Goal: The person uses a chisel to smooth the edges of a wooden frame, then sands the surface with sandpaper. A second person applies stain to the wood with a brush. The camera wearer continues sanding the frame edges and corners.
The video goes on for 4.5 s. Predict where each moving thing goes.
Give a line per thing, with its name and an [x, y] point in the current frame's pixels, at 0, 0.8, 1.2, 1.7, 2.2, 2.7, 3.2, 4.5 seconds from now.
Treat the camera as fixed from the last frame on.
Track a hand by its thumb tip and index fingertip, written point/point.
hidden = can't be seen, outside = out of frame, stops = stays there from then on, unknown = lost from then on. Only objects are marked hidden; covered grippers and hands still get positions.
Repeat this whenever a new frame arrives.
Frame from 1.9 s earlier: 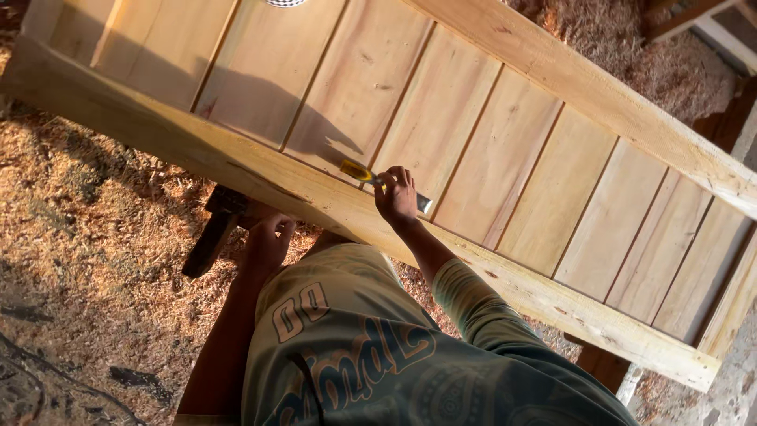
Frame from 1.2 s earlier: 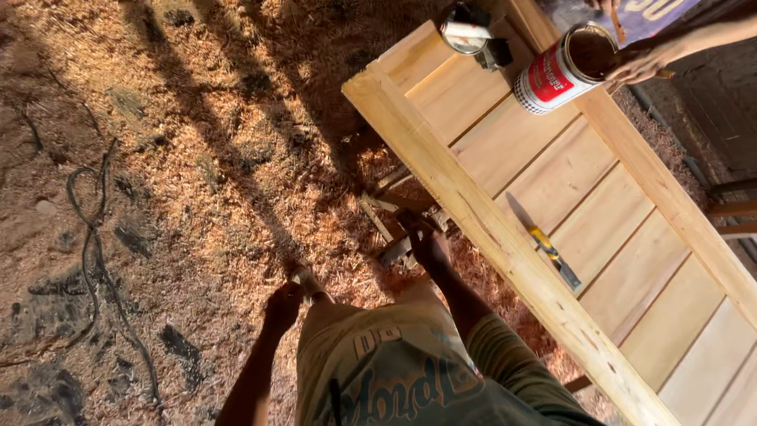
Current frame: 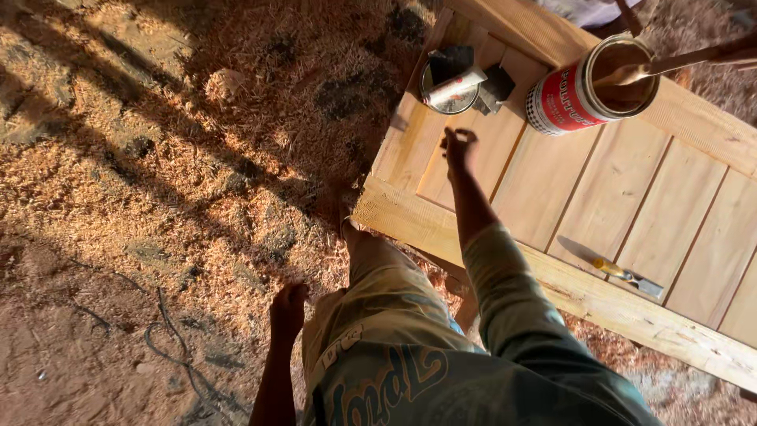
small white tube: [457, 88] [478, 131] [477, 134] [475, 138] stops
flat metal scraper blade: [451, 63] [451, 63] [450, 55] [429, 97] [360, 219] [343, 317] [425, 389] outside
flat metal scraper blade: hidden hidden hidden hidden hidden [419, 319] [492, 409] outside
left hand: [301, 288]/[304, 288] [308, 190]/[306, 195] [313, 188]/[312, 192] [324, 180]/[325, 181] [335, 221]/[335, 218] [328, 322]/[330, 312] [413, 382]/[411, 371] outside
right hand: [444, 127]/[454, 129] [470, 138]/[490, 140] [451, 70]/[478, 61] [441, 98]/[445, 97] [383, 204]/[398, 178] [438, 343]/[446, 311] outside/[509, 405] outside

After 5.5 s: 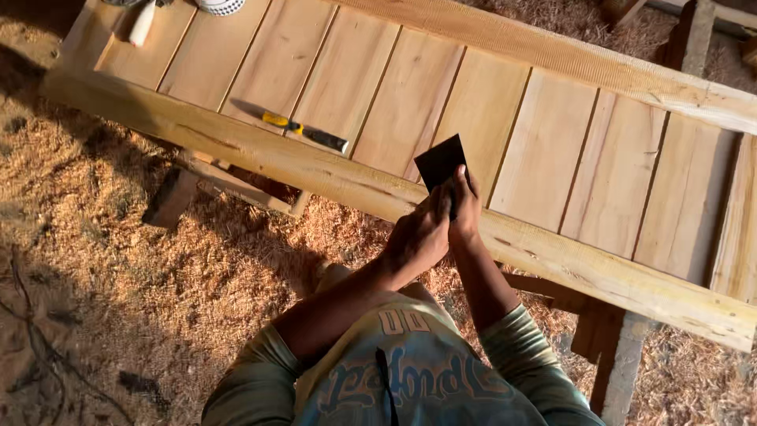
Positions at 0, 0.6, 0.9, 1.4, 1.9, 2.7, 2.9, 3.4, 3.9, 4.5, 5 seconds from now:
flat metal scraper blade: hidden [416, 190] [401, 184] [385, 178] [385, 172] [390, 175] [377, 171] [350, 164] [360, 168] [375, 205] [357, 184]
flat metal scraper blade: [441, 164] [447, 144] [438, 146] [429, 165] [429, 169] [429, 184] [429, 204] [400, 217] [337, 228] [414, 162] [331, 232]
left hand: [438, 223]/[440, 186] [435, 201]/[435, 160] [421, 198]/[419, 156] [405, 199]/[402, 160] [407, 209]/[405, 168] [408, 210]/[410, 169] [401, 200]/[400, 178] [330, 171]/[346, 159] [353, 166]/[367, 170] [366, 179]/[368, 201] [362, 187]/[370, 198]
right hand: [459, 183]/[447, 185] [471, 154]/[450, 163] [462, 162]/[443, 163] [446, 174]/[432, 168] [439, 185]/[423, 177] [424, 197]/[413, 192] [426, 207]/[415, 197] [404, 227]/[398, 216] [353, 247]/[339, 216] [407, 176]/[403, 147] [358, 248]/[341, 215]

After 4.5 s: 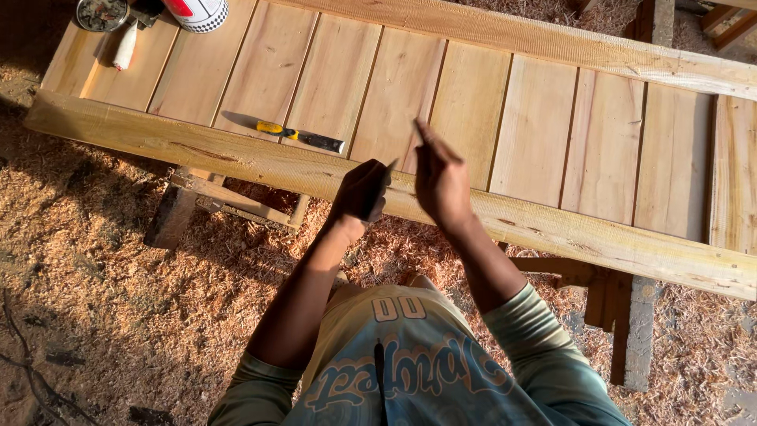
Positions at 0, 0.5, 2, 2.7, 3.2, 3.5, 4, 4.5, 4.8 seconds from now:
flat metal scraper blade: [383, 186] [364, 166] [341, 163] [340, 174] [346, 181] [369, 221] [322, 204] [262, 230] [207, 238]
flat metal scraper blade: [422, 134] [349, 208] [384, 187] [392, 156] [407, 140] [443, 151] [379, 220] [323, 215] [286, 211]
left hand: [372, 161]/[376, 183] [369, 168]/[378, 179] [313, 159]/[312, 156] [311, 176]/[315, 180] [322, 189]/[332, 181] [350, 196]/[356, 192] [307, 188]/[311, 180] [239, 210]/[226, 188] [190, 234]/[156, 225]
right hand: [416, 149]/[411, 120] [376, 223]/[359, 189] [409, 210]/[390, 182] [402, 185]/[390, 151] [417, 152]/[413, 141] [455, 144]/[449, 140] [376, 205]/[381, 192] [315, 215]/[330, 197] [284, 207]/[286, 199]

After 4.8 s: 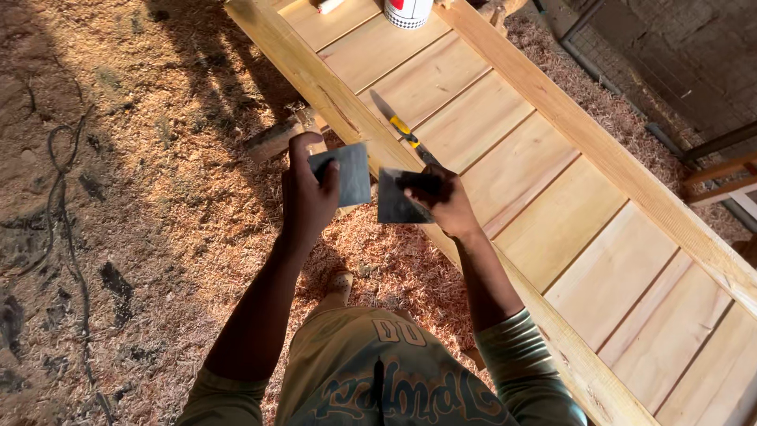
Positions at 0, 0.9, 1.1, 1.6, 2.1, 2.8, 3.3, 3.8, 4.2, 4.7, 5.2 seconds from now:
flat metal scraper blade: [342, 175] [364, 192] [375, 204] [389, 207] [424, 221] [439, 240] [353, 247] [318, 183] [284, 160] [248, 148] [187, 140]
flat metal scraper blade: [405, 196] [386, 204] [406, 207] [425, 225] [446, 249] [462, 267] [456, 236] [315, 193] [278, 168] hidden hidden
left hand: [333, 163]/[317, 139] [352, 183]/[357, 177] [357, 189]/[360, 185] [378, 194]/[386, 184] [410, 212]/[418, 211] [420, 235]/[421, 236] [354, 237]/[354, 239] [310, 176]/[319, 172] [280, 159]/[290, 154] [244, 151]/[250, 140] [187, 143]/[191, 135]
right hand: [406, 192]/[412, 187] [378, 196]/[379, 186] [399, 200]/[398, 191] [421, 212]/[427, 207] [448, 232]/[454, 234] [460, 260]/[463, 256] [466, 235]/[469, 228] [321, 191]/[328, 193] [281, 173]/[281, 165] [247, 162]/[250, 164] [201, 153]/[207, 156]

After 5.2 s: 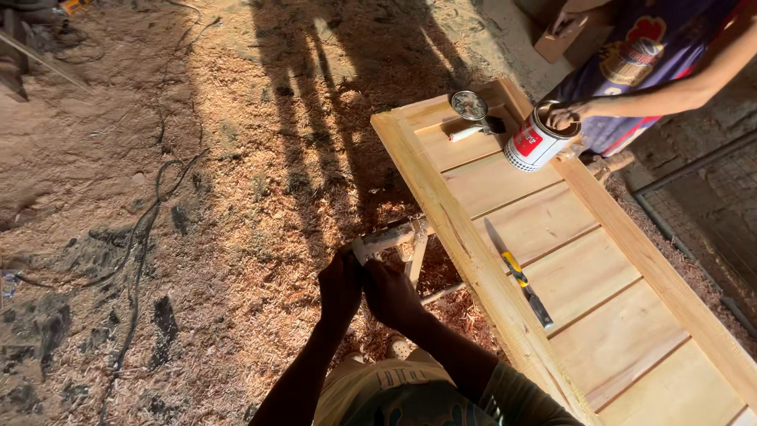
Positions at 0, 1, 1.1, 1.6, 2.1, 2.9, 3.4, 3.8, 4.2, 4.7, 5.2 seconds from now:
flat metal scraper blade: [354, 254] [281, 239] [274, 237] [336, 247] [374, 276] [371, 272] [345, 246] [360, 259] [353, 260] [372, 255] [491, 321]
flat metal scraper blade: hidden hidden hidden hidden [386, 272] [411, 243] [405, 287] [407, 244] [421, 261] [363, 291] [512, 335]
right hand: [366, 271]/[368, 274] [291, 205]/[275, 195] [297, 208]/[278, 198] [350, 272]/[348, 266] [387, 262]/[392, 266] [421, 235]/[416, 235] [416, 264]/[415, 267] [406, 231]/[413, 232] [431, 238]/[432, 250] [386, 265]/[389, 261] [515, 336]/[523, 328]

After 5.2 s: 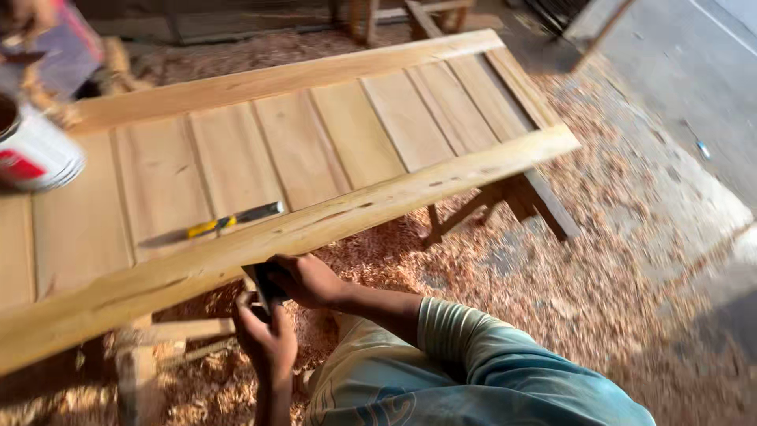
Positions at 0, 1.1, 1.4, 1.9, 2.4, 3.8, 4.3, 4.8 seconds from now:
flat metal scraper blade: [257, 293] [456, 201] [459, 197] [406, 221] [292, 289] [200, 370] [171, 289] [102, 293]
flat metal scraper blade: [271, 279] [449, 194] [445, 189] [391, 204] [319, 271] [162, 178] [137, 266] [71, 287]
left hand: [271, 306]/[248, 295] [449, 222]/[454, 204] [459, 216]/[464, 196] [419, 234]/[413, 210] [289, 296]/[281, 292] [178, 387]/[183, 379] [142, 301]/[153, 291] [72, 314]/[83, 299]
right hand: [272, 278]/[266, 265] [457, 193]/[449, 194] [453, 187]/[444, 189] [405, 191]/[392, 197] [329, 261]/[320, 261] [170, 170]/[181, 176] [168, 274]/[150, 276] [128, 184]/[121, 202]

